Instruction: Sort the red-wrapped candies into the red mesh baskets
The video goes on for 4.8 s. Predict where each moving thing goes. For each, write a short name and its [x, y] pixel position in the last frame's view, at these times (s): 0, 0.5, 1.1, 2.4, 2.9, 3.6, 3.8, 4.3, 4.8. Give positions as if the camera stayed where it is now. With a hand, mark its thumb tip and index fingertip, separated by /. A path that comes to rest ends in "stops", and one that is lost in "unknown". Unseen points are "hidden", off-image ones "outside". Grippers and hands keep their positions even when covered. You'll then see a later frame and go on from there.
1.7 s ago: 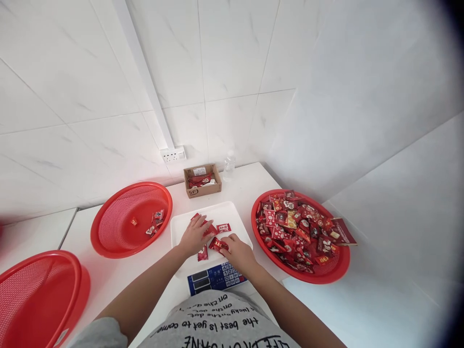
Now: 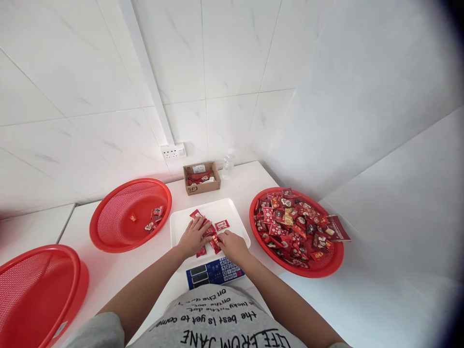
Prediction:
red mesh basket: [130, 215] [130, 215] [130, 215] [130, 215] [130, 215] [130, 215] [124, 222] [109, 235] [88, 300]
red mesh basket: [36, 298] [36, 298] [36, 298] [36, 298] [36, 298] [36, 298] [36, 298] [30, 284] [37, 250]
red polka-dot candy: hidden hidden hidden [205, 269] [207, 288] [208, 296] [214, 289] [224, 281] [220, 288]
left hand: [211, 237]/[211, 223] [212, 238]/[211, 221] [211, 234]/[207, 218] [202, 275]/[201, 251] [145, 249]/[145, 238] unknown
right hand: [219, 242]/[219, 241] [224, 233]/[220, 225] [224, 234]/[220, 225] [202, 262]/[198, 253] [208, 271]/[207, 270] [210, 279]/[209, 278] [214, 273]/[213, 272] [223, 265]/[219, 265] [221, 270]/[219, 271]

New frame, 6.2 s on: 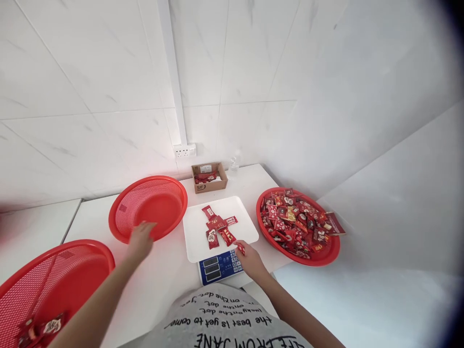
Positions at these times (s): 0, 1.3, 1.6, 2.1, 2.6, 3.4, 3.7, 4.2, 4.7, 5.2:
red polka-dot candy: [241, 248] [230, 236] [238, 240] [236, 247] [235, 249] [234, 243] [230, 241] [223, 238] [231, 245] [223, 260]
red candy with gold lettering: [227, 236] [219, 232] [191, 219] [153, 208] [153, 208] [153, 208] [153, 208] [153, 208] [153, 208] hidden
red candy with white label: [209, 212] [209, 212] [209, 212] [209, 212] [209, 212] [162, 207] hidden hidden hidden hidden
red candy with white lettering: [231, 220] [231, 220] [231, 220] [231, 220] [231, 220] [231, 220] [224, 225] [212, 234] [167, 205] [167, 205]
left hand: [151, 238]/[158, 226] [220, 233]/[221, 229] [190, 213]/[191, 215] [218, 232]/[221, 223] [183, 217]/[186, 208] [172, 206]/[164, 201] [195, 223]/[193, 219] [217, 234]/[220, 238] [203, 228]/[206, 230] [230, 258]/[233, 257]
right hand: [235, 248]/[232, 244] [224, 239]/[225, 229] [229, 243]/[230, 233] [230, 248]/[228, 239] [229, 250]/[227, 242] [232, 242]/[227, 236] unknown

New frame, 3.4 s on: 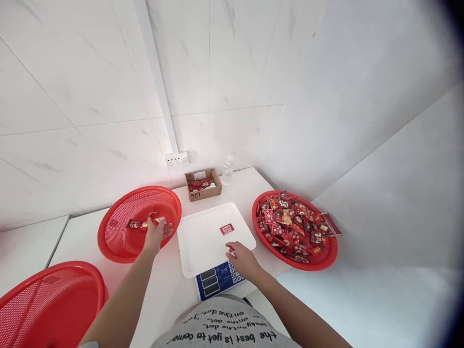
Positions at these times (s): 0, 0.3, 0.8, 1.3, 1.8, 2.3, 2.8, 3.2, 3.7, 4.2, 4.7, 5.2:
red polka-dot candy: [232, 252] [227, 251] [219, 249] [228, 257] [221, 274] [243, 256] [222, 269] [221, 262] [205, 230] stops
red candy with white lettering: [227, 229] [220, 235] [208, 245] [160, 216] stops
left hand: [165, 218]/[156, 214] [189, 236]/[188, 231] [213, 246]/[216, 249] [198, 241]/[201, 242] [227, 272]/[230, 270] [224, 254]/[224, 255] [223, 270]/[218, 277] [219, 259]/[217, 259] [216, 256]/[213, 251] [223, 254]/[220, 252] [226, 252]/[224, 250] [228, 254]/[226, 252]

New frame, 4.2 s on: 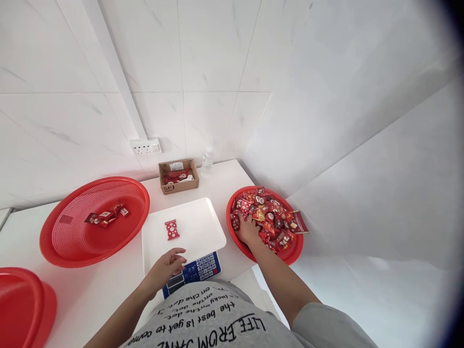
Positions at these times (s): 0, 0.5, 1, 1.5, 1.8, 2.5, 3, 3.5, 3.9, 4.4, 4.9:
red floral packet with white ends: hidden hidden hidden hidden hidden [209, 247] [195, 252] [169, 248] [165, 248] [158, 251] [158, 251]
red and yellow snack packet: hidden hidden hidden hidden hidden hidden hidden hidden hidden [236, 228] [196, 256]
left hand: [186, 257]/[186, 252] [189, 255]/[190, 251] [192, 257]/[192, 252] [193, 259]/[193, 254] [195, 261]/[195, 255] [200, 247]/[203, 245] [194, 251]/[193, 255] [169, 246]/[167, 247] [170, 247]/[170, 237] [190, 255]/[191, 250] [198, 258]/[200, 251]
right hand: [235, 229]/[240, 212] [251, 221]/[252, 215] unknown

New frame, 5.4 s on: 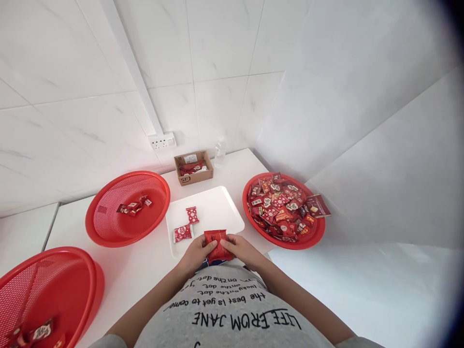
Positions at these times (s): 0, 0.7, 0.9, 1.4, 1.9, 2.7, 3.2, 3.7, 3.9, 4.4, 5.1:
red floral packet with white ends: [183, 233] [189, 229] [190, 228] [194, 225] [193, 226] [195, 235] [202, 238] [199, 242] [202, 240] [199, 239] [194, 230]
red and yellow snack packet: [217, 244] [213, 220] [217, 215] stops
dark red candy: hidden hidden hidden hidden hidden hidden [283, 219] [243, 225] [227, 234] [216, 242] [203, 223]
left hand: [219, 241]/[221, 238] [201, 237]/[199, 222] [206, 228]/[203, 215] [196, 233]/[195, 220] [193, 223]/[195, 221] [198, 229]/[197, 230] [205, 231]/[204, 233] [208, 237]/[202, 237] [214, 236]/[208, 233] [214, 240]/[209, 235] [194, 234]/[199, 224]
right hand: [219, 241]/[215, 243] [222, 240]/[216, 226] [224, 240]/[219, 226] [255, 235]/[253, 225] [263, 232]/[261, 224] [273, 230]/[269, 227] [277, 219]/[276, 220] [250, 221]/[248, 222] [232, 226]/[231, 228] [222, 233]/[218, 234] [218, 236]/[211, 223]

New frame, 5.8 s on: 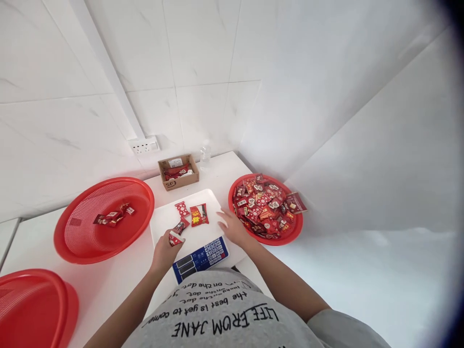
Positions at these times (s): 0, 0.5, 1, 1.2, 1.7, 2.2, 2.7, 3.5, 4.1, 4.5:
red floral packet with white ends: [176, 239] [187, 247] [184, 250] [185, 250] [186, 251] [187, 251] [187, 253] [178, 241] [193, 252] [194, 253]
red candy with cartoon print: hidden hidden hidden hidden [261, 214] [229, 219] [200, 235] stops
left hand: [183, 239]/[179, 234] [195, 239]/[191, 240] [193, 242]/[188, 244] [193, 241]/[189, 243] [194, 242]/[190, 244] [192, 243]/[193, 242] [192, 245]/[193, 245] [184, 240]/[182, 231] [200, 242]/[198, 242] [199, 245]/[197, 245]
right hand: [220, 222]/[216, 213] [246, 222]/[245, 219] [246, 220]/[247, 212] [249, 217]/[248, 215] [256, 212]/[254, 212] [230, 221]/[225, 216] [209, 239]/[199, 235] [210, 228]/[203, 218] [256, 215]/[258, 209] [263, 214]/[266, 208]

